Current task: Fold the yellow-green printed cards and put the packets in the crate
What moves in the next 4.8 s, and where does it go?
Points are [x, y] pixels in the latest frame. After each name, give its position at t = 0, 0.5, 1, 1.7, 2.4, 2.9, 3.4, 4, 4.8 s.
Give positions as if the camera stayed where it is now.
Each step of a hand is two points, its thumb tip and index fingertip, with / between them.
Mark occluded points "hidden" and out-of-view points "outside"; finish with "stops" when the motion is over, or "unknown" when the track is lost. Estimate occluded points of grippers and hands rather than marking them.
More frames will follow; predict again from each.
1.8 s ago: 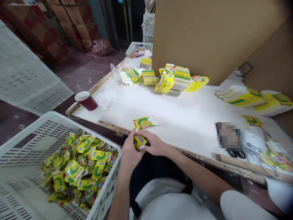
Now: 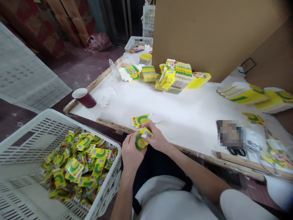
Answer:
yellow-green printed card: [143, 138] [144, 139] [120, 152] [74, 178] stops
yellow-green printed card: [142, 120] [142, 120] [144, 121] [142, 122] [133, 137] [129, 137] [137, 134] [144, 143] [140, 138]
right hand: [143, 136]/[143, 128] [147, 134]/[142, 130] [157, 119]/[154, 116] [153, 123]/[151, 119] [144, 142]/[145, 138] [139, 145]/[138, 136] [151, 129]/[144, 131] [142, 140]/[135, 131] [148, 140]/[138, 130]

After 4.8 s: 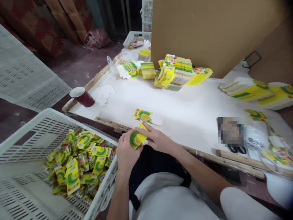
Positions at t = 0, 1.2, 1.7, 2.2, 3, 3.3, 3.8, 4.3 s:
yellow-green printed card: [145, 116] [143, 116] [142, 117] [140, 119] [137, 121] [143, 121] [149, 116] [146, 121]
left hand: [140, 143]/[135, 130] [107, 142]/[78, 142] [123, 139]/[115, 132] [128, 141]/[123, 134] [128, 139]/[123, 133] [128, 140]/[123, 134] [131, 140]/[126, 134] [132, 140]/[127, 135]
right hand: [147, 139]/[136, 129] [147, 121]/[148, 117] [147, 121]/[149, 119] [145, 122]/[146, 119] [142, 120]/[141, 119] [153, 121]/[147, 120] [158, 123]/[158, 119] [159, 124]/[155, 120]

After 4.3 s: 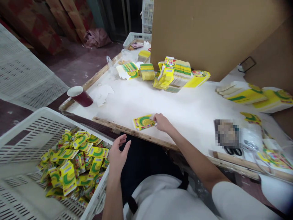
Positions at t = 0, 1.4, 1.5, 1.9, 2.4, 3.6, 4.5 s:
yellow-green printed card: [145, 122] [122, 145] [119, 147] [127, 139] [133, 131] [137, 142] [138, 138]
left hand: [130, 141]/[125, 135] [107, 146]/[120, 136] [103, 145]/[116, 138] [117, 141]/[123, 133] [122, 142]/[105, 130] [144, 147]/[134, 134] [143, 144]/[135, 132]
right hand: [157, 125]/[154, 121] [137, 154]/[137, 149] [136, 157]/[134, 150] [140, 145]/[137, 141] [151, 127]/[145, 129] [140, 145]/[131, 131] [146, 141]/[134, 138]

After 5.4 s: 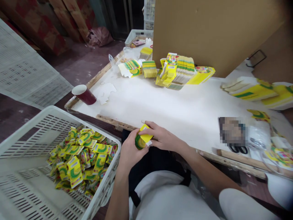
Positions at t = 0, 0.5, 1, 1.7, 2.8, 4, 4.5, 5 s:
right hand: [150, 140]/[139, 135] [148, 143]/[139, 133] [149, 142]/[138, 133] [149, 142]/[143, 135] [151, 140]/[144, 139] [154, 135]/[147, 122] [175, 131]/[169, 124] [188, 139]/[181, 133]

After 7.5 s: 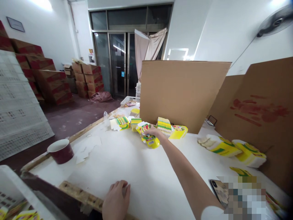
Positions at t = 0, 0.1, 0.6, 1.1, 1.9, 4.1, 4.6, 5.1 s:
stack of flat yellow-green cards: [149, 135] [146, 137] [142, 147] [141, 183] [141, 184] outside hidden hidden
left hand: [126, 185]/[127, 187] [126, 185]/[126, 187] [126, 187]/[125, 189] [123, 188]/[125, 185] [120, 186]/[123, 182] outside outside unknown
right hand: [142, 133]/[146, 126] [141, 139]/[145, 127] [138, 150]/[141, 133] [146, 195]/[135, 162] [137, 204]/[134, 163] outside outside outside

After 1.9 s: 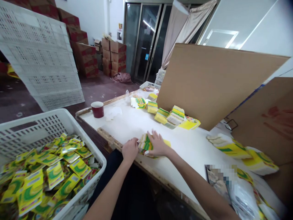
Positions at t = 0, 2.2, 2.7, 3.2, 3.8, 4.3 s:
stack of flat yellow-green cards: [150, 145] outside outside outside [139, 217] hidden
left hand: [136, 142]/[138, 141] [147, 210]/[165, 202] [148, 209]/[166, 201] outside/[173, 212] [130, 199]/[141, 195] unknown
right hand: [146, 155]/[148, 131] [173, 195]/[173, 181] [193, 199]/[190, 202] [193, 196]/[193, 203] [227, 203]/[237, 217] [173, 189]/[178, 196]

